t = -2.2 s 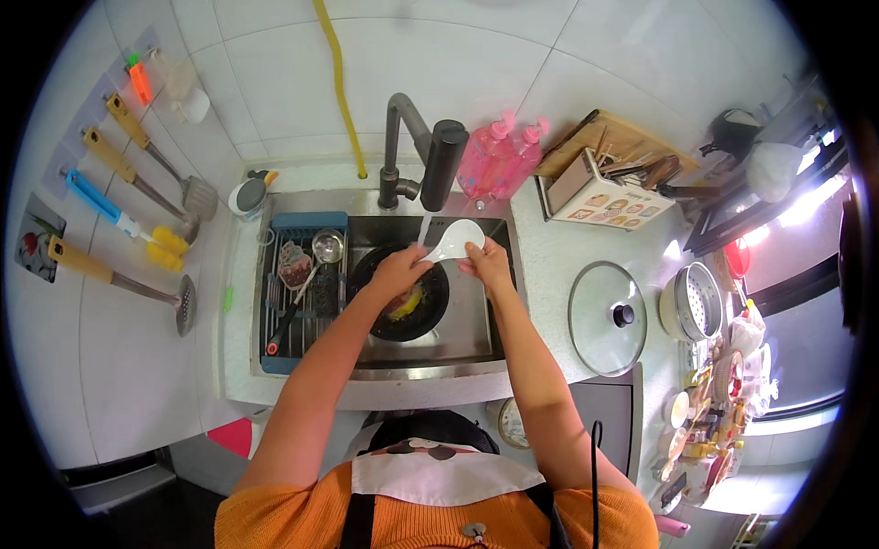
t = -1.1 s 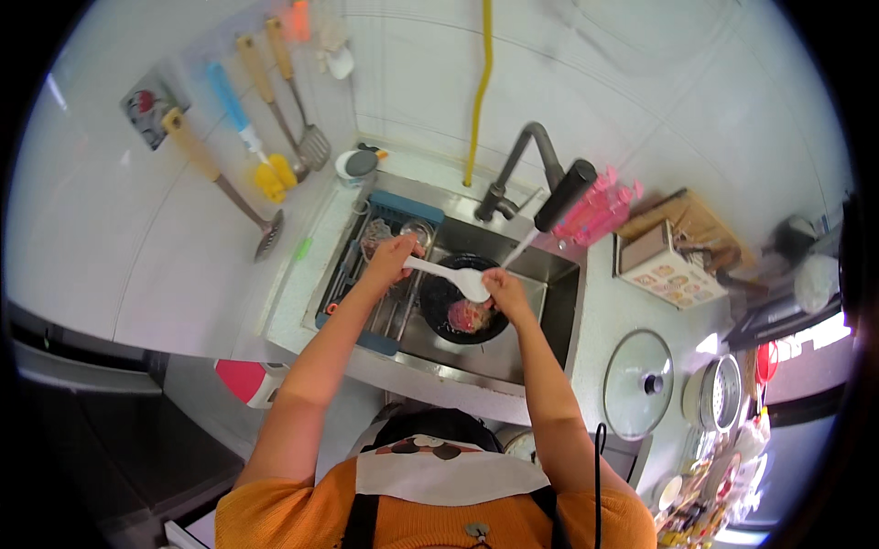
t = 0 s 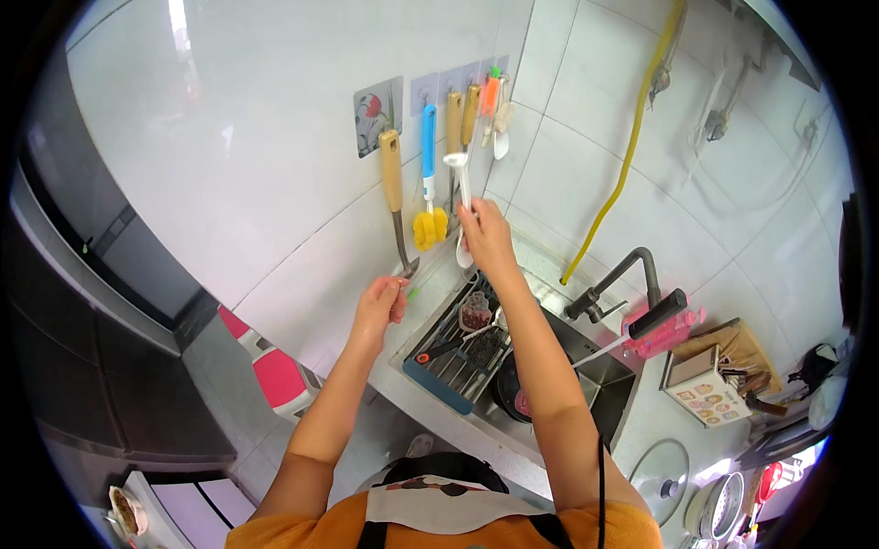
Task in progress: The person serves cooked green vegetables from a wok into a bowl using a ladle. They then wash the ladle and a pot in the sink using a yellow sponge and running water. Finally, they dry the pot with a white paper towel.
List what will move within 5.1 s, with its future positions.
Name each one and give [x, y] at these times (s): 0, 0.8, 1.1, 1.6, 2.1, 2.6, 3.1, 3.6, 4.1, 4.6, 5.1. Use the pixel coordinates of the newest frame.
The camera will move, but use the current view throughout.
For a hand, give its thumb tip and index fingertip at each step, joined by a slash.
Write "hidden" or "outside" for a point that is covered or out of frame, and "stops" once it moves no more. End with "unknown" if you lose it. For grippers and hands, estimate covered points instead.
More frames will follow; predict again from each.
white plastic rice paddle: [466, 209] [446, 173] [444, 171] [436, 173] stops
black inner cooking pot: [522, 386] [522, 386] [522, 386] [522, 386] [522, 386] [522, 386] [525, 388] [525, 387] [536, 406] [536, 420] [539, 419]
yellow and pink sponge: [523, 404] [523, 404] [523, 404] [523, 404] [523, 404] [523, 401] [505, 404] [546, 422] [541, 439] [533, 394] [537, 402]
right hand: [462, 211]/[465, 211] [443, 168]/[450, 181] [441, 164]/[449, 176] [433, 174]/[447, 175] [484, 210]/[492, 199] [533, 396]/[535, 384] [511, 390]/[509, 395] [544, 426]/[551, 413] [548, 437]/[550, 426] [543, 388]/[542, 376] [541, 414]/[541, 396]

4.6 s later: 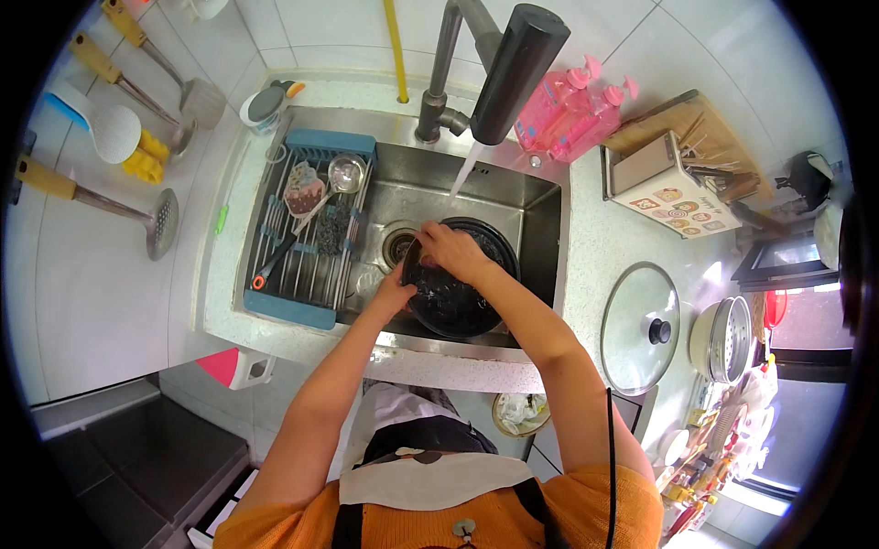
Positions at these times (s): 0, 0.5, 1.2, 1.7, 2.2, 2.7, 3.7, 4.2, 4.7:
yellow and pink sponge: [427, 257] [443, 261] [441, 232] [484, 285] [479, 263] [429, 256] [473, 237] [489, 263] hidden
right hand: [430, 248]/[421, 233] [449, 277]/[439, 255] [450, 258]/[449, 254] [481, 295]/[485, 289] [487, 263]/[478, 256] [431, 237]/[422, 238] [472, 261]/[464, 247] [483, 285]/[482, 269] [420, 295]/[416, 283]

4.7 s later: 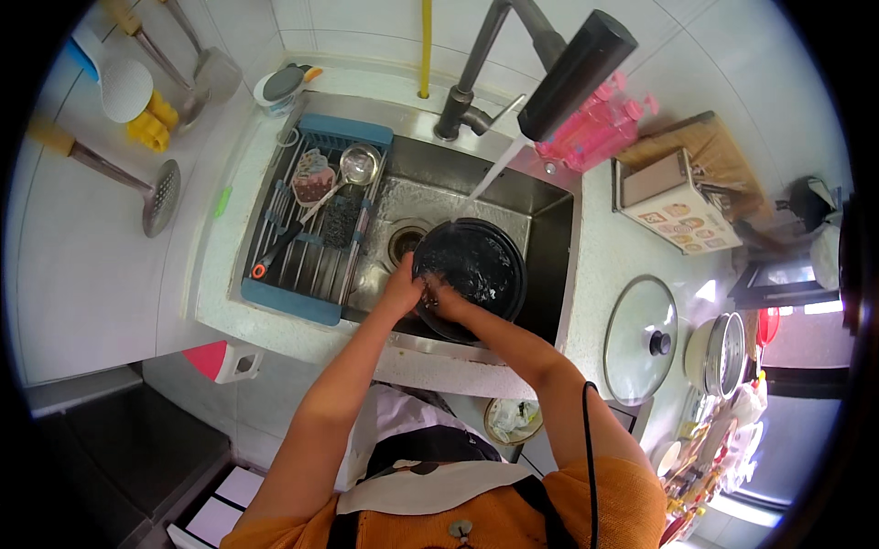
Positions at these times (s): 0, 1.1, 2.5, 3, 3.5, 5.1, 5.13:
yellow and pink sponge: hidden [469, 257] [456, 319] [475, 297] [492, 277] [509, 255] [509, 254]
left hand: [421, 280]/[413, 253] [422, 283]/[416, 258] [421, 272]/[413, 247] [424, 277]/[416, 247] [428, 278]/[417, 252] [450, 292]/[432, 282] [452, 291]/[433, 283]
right hand: [423, 295]/[419, 283] [461, 269]/[460, 264] [451, 321]/[445, 320] [438, 297]/[433, 288] [490, 290]/[489, 285] [514, 244]/[520, 251] [515, 244]/[521, 253]

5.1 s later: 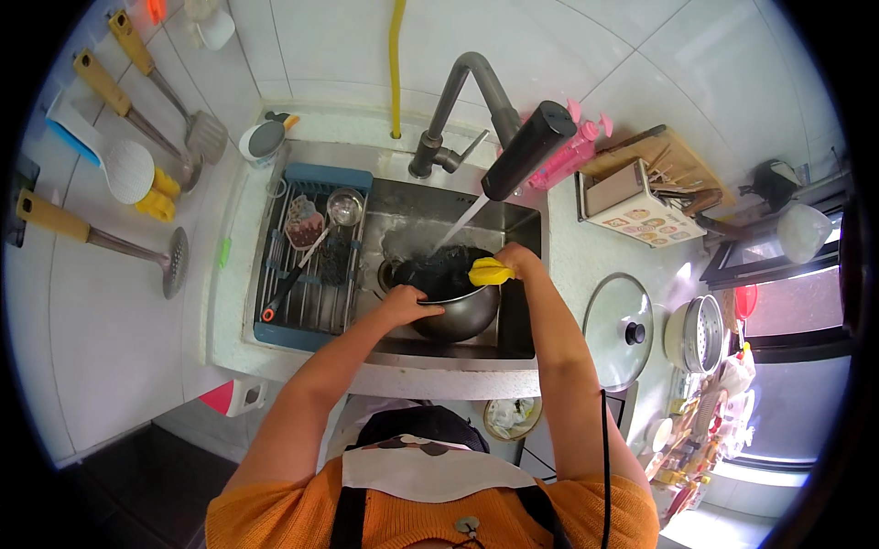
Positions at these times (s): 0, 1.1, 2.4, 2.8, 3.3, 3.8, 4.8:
black inner cooking pot: [449, 291] [463, 260] [438, 275] [445, 276] [449, 280] [441, 272] [428, 271]
yellow and pink sponge: [489, 272] [512, 245] [446, 255] [443, 261] [461, 254] [409, 296] [433, 318]
left hand: [441, 312]/[424, 306] [438, 278]/[431, 281] [400, 276]/[393, 273] [404, 275]/[397, 273] [407, 275]/[399, 270] [402, 269]/[393, 269] [385, 262]/[378, 266]
right hand: [493, 263]/[499, 269] [518, 229]/[514, 241] [455, 264]/[450, 249] [440, 267]/[441, 256] [460, 273]/[461, 269] [402, 291]/[396, 284] [439, 322]/[432, 314]

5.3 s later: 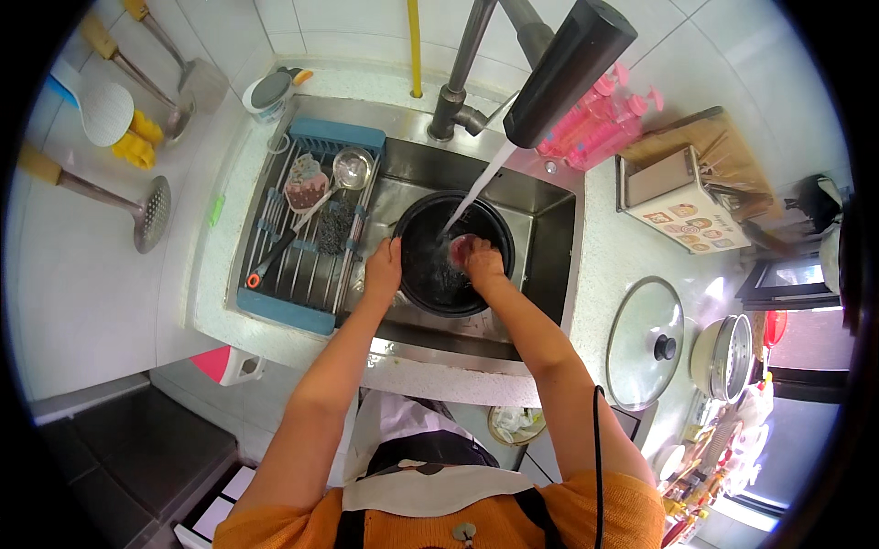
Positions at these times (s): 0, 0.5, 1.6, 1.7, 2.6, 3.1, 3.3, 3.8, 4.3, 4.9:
black inner cooking pot: [453, 254] [447, 244] [462, 264] [456, 262] [458, 266] [453, 274] [462, 273] [459, 265] [459, 264] [462, 271]
yellow and pink sponge: [463, 251] [467, 205] [423, 259] [435, 235] [505, 296] [453, 212] [506, 244] [439, 255] [426, 258] [426, 275]
left hand: [397, 240]/[394, 243] [394, 246]/[386, 249] [406, 255]/[401, 232] [404, 257]/[398, 232] [410, 260]/[395, 248] [408, 259]/[399, 248] [416, 254]/[410, 246] [410, 250]/[408, 241] [409, 249]/[405, 239] [413, 256]/[407, 247]
right hand: [466, 262]/[464, 249] [461, 211]/[463, 210] [418, 250]/[417, 240] [432, 241]/[442, 224] [506, 279]/[518, 269] [455, 220]/[443, 203] [509, 246]/[505, 218] [449, 273]/[436, 258] [425, 276]/[413, 269] [422, 274]/[419, 268]

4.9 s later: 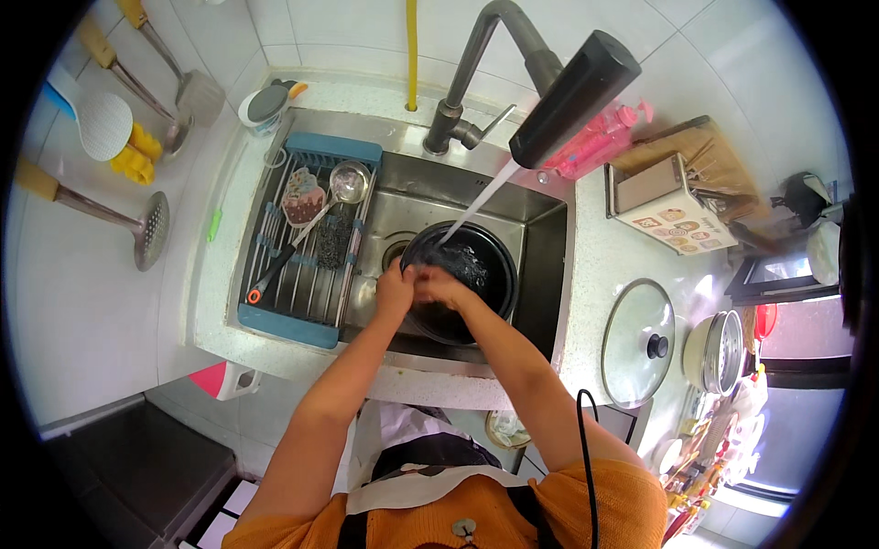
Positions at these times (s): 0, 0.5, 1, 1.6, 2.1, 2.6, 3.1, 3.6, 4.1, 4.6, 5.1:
black inner cooking pot: [459, 281] [461, 286] [461, 284] [459, 284] [460, 281] [459, 281] [451, 284] [441, 267] [445, 267] [458, 283] [456, 274]
yellow and pink sponge: [423, 285] [470, 253] [443, 310] [470, 285] [448, 296] [467, 247] [438, 318] [482, 267] [411, 248] [424, 308] [455, 297]
left hand: [411, 268]/[404, 259] [414, 272]/[405, 259] [413, 267]/[405, 257] [414, 272]/[404, 254] [413, 270]/[407, 250] [410, 279]/[407, 252] [402, 274]/[400, 248] [397, 268]/[394, 245] [389, 248]/[390, 245] [405, 254]/[403, 246] [407, 259]/[400, 248]
right hand: [419, 285]/[416, 279] [471, 257]/[473, 255] [437, 312]/[435, 311] [442, 291]/[440, 276] [454, 300]/[446, 290] [473, 272]/[473, 266] [446, 324]/[434, 311] [485, 280]/[484, 274] [416, 261]/[410, 246] [422, 305]/[423, 299] [445, 305]/[448, 302]

